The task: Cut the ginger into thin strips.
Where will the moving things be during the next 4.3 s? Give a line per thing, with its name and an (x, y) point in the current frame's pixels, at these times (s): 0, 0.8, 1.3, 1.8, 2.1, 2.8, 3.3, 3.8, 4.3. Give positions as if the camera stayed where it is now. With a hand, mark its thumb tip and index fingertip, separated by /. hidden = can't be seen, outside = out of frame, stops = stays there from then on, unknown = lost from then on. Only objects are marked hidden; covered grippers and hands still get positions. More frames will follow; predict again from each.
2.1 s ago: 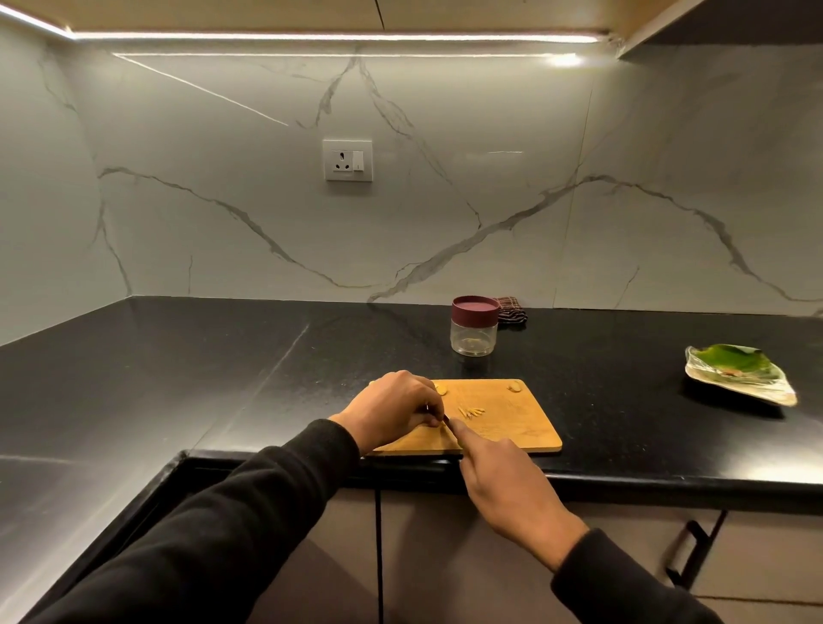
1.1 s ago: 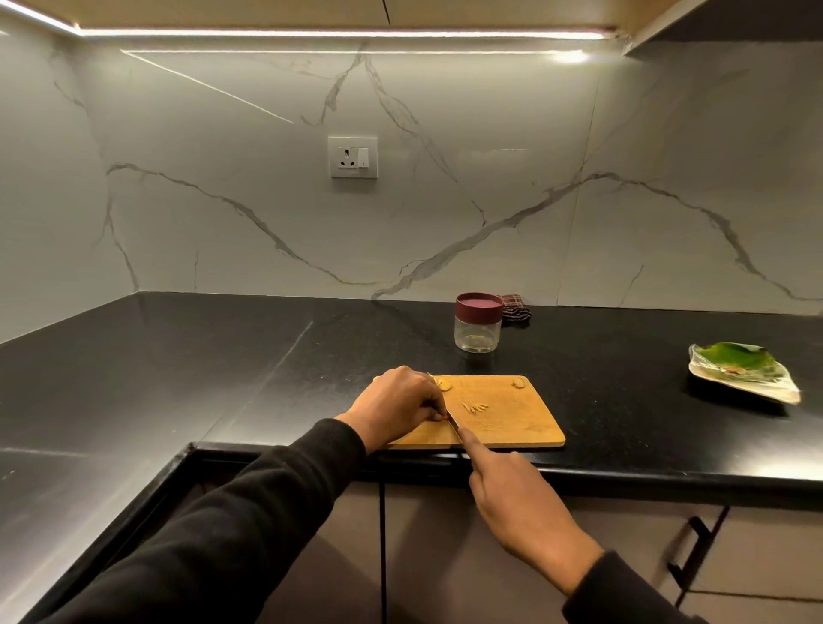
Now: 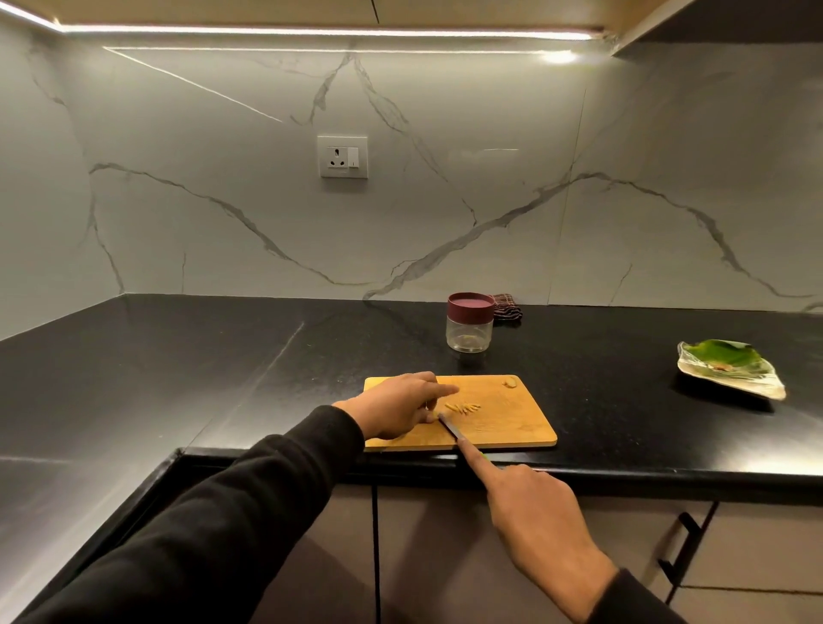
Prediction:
left hand: (431, 412)/(458, 386) (431, 410)/(437, 409) (430, 411)/(438, 408) (432, 409)/(437, 406) (431, 409)/(437, 406) (431, 410)/(439, 403) (430, 408)/(452, 385) (428, 408)/(435, 406) (429, 409)/(434, 407)
right hand: (497, 475)/(464, 412) (454, 440)/(447, 394) (448, 436)/(441, 394) (446, 434)/(439, 388) (447, 440)/(440, 394) (486, 475)/(458, 415) (474, 473)/(457, 414) (484, 449)/(470, 406) (452, 443)/(443, 398)

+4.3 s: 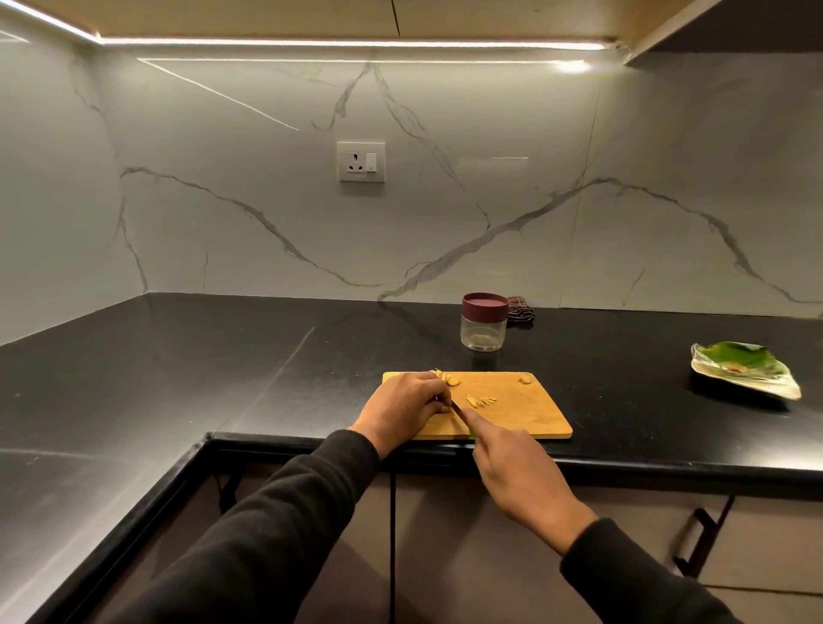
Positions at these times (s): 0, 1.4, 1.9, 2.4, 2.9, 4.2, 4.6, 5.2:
small kitchen knife: (460, 413) (456, 415) (461, 417) (462, 422) (480, 411) (457, 415) (457, 416) (462, 421)
left hand: (447, 400)/(452, 399) (447, 399)/(451, 399) (448, 401)/(460, 397) (447, 397)/(460, 377) (446, 399)/(452, 397) stops
right hand: (471, 431)/(462, 388) (470, 443)/(461, 398) (503, 456)/(471, 399) (500, 459)/(474, 401) (504, 433)/(492, 386) (462, 432)/(455, 392) (463, 438)/(456, 396) (511, 455)/(479, 399)

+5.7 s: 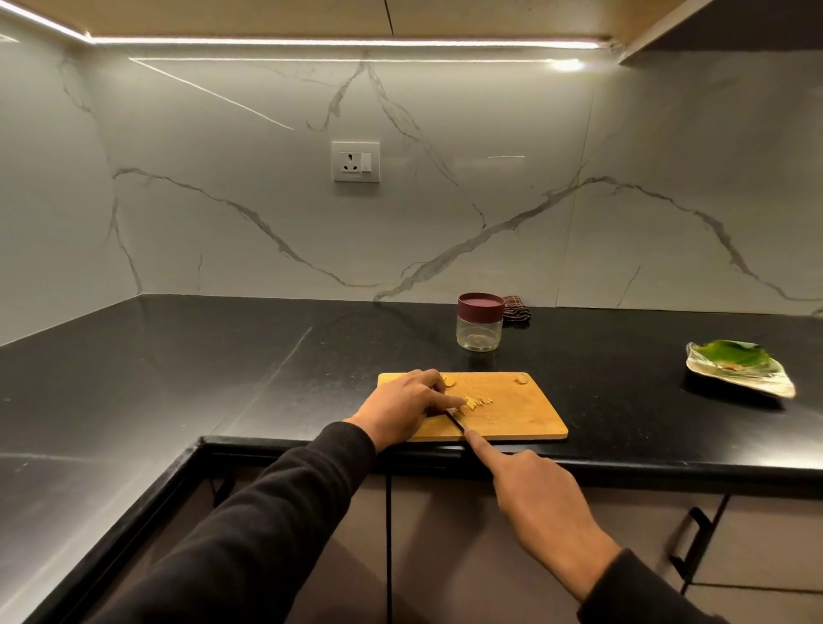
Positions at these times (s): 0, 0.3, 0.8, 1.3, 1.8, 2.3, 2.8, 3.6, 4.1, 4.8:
small kitchen knife: (457, 423) (464, 419) (464, 418) (472, 412) (457, 415) (455, 414) (453, 416) (457, 420) (457, 421) (451, 416)
left hand: (440, 402)/(469, 392) (441, 400)/(451, 383) (442, 399)/(446, 397) (443, 401)/(446, 399) (441, 401)/(447, 398) (441, 399)/(447, 396) (442, 400)/(447, 397) (444, 401)/(445, 396) (440, 401)/(460, 397) (433, 386)/(441, 377)
right hand: (498, 458)/(471, 401) (499, 449)/(481, 395) (486, 445)/(477, 398) (493, 440)/(486, 394) (472, 439)/(464, 394) (463, 430)/(457, 388) (457, 431)/(450, 388) (494, 452)/(470, 400) (495, 460)/(468, 402) (469, 438)/(462, 392)

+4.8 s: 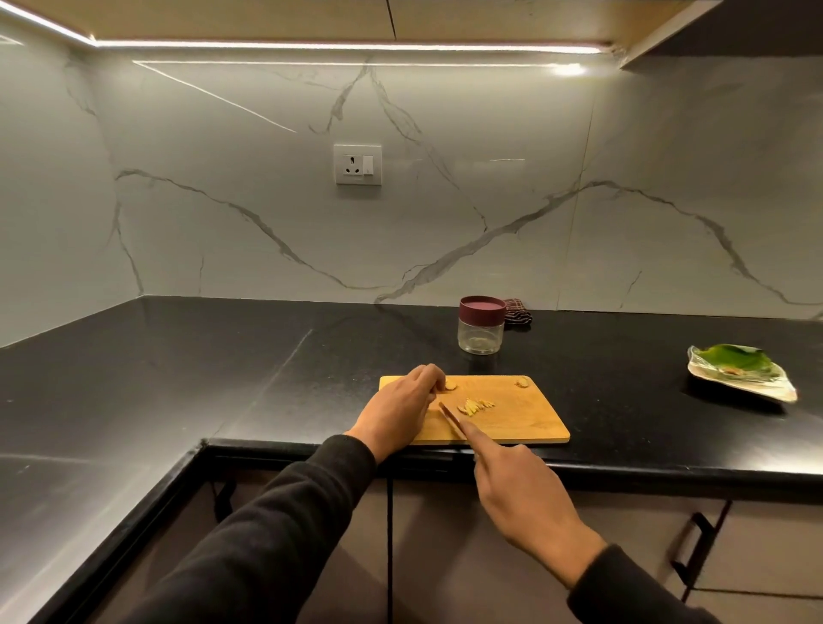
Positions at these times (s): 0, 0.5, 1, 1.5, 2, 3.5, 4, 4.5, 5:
small kitchen knife: (453, 419) (457, 407) (478, 407) (478, 406) (477, 405) (477, 407) (481, 405) (470, 415) (468, 417)
ginger slice: (450, 386) (450, 386) (450, 386) (450, 386) (453, 385) (447, 413) (450, 413) (454, 414) hidden
left hand: (435, 389)/(443, 380) (432, 385)/(437, 380) (431, 388)/(436, 385) (445, 382)/(448, 372) (456, 380)/(458, 373) (444, 410)/(452, 402) (458, 414)/(451, 398) (449, 407)/(457, 404) (452, 409)/(459, 408)
right hand: (471, 442)/(464, 396) (477, 435)/(470, 389) (501, 430)/(489, 390) (502, 426)/(489, 388) (504, 425)/(490, 387) (502, 427)/(490, 389) (498, 430)/(491, 390) (484, 439)/(476, 391) (474, 437)/(467, 392)

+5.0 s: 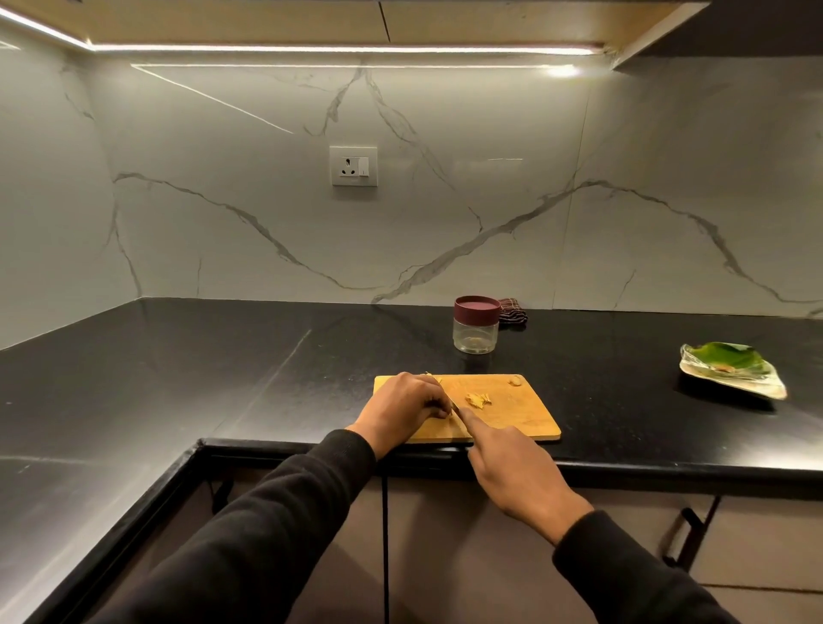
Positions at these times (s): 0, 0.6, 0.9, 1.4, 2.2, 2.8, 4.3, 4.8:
right hand: (466, 435)/(460, 391) (461, 434)/(454, 391) (465, 440)/(458, 396) (482, 450)/(468, 397) (480, 449)/(466, 401) (485, 441)/(477, 396) (466, 432)/(457, 391) (481, 447)/(467, 399)

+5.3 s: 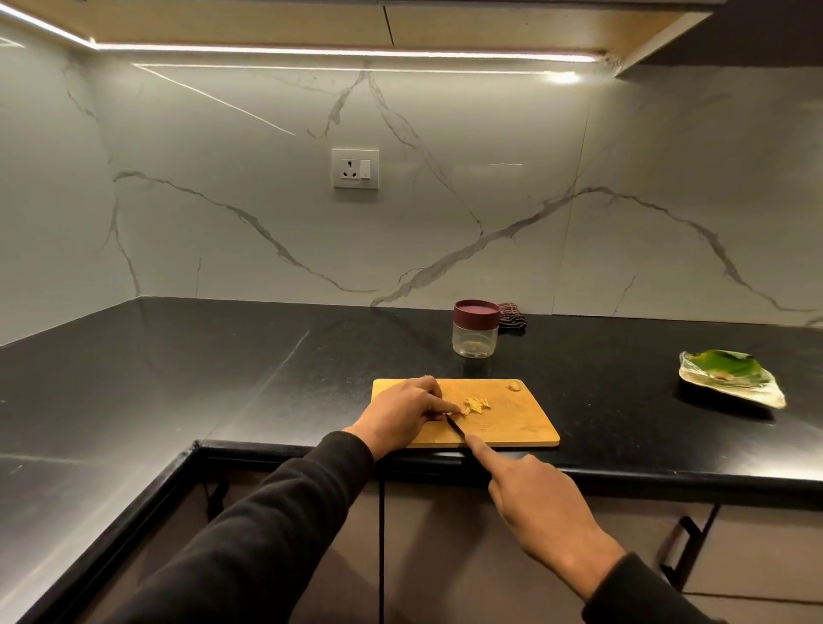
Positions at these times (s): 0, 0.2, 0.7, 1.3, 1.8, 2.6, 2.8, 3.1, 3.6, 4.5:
left hand: (439, 410)/(461, 402) (440, 407)/(455, 389) (441, 407)/(446, 406) (440, 406)/(446, 406) (440, 409)/(444, 406) (439, 407)/(460, 383) (439, 408)/(445, 405) stops
right hand: (487, 456)/(472, 406) (490, 453)/(476, 403) (477, 443)/(464, 396) (467, 438)/(452, 397) (484, 451)/(467, 403) (500, 456)/(475, 402) (502, 446)/(485, 397) (486, 444)/(472, 398) (465, 444)/(459, 398) (500, 462)/(474, 406)

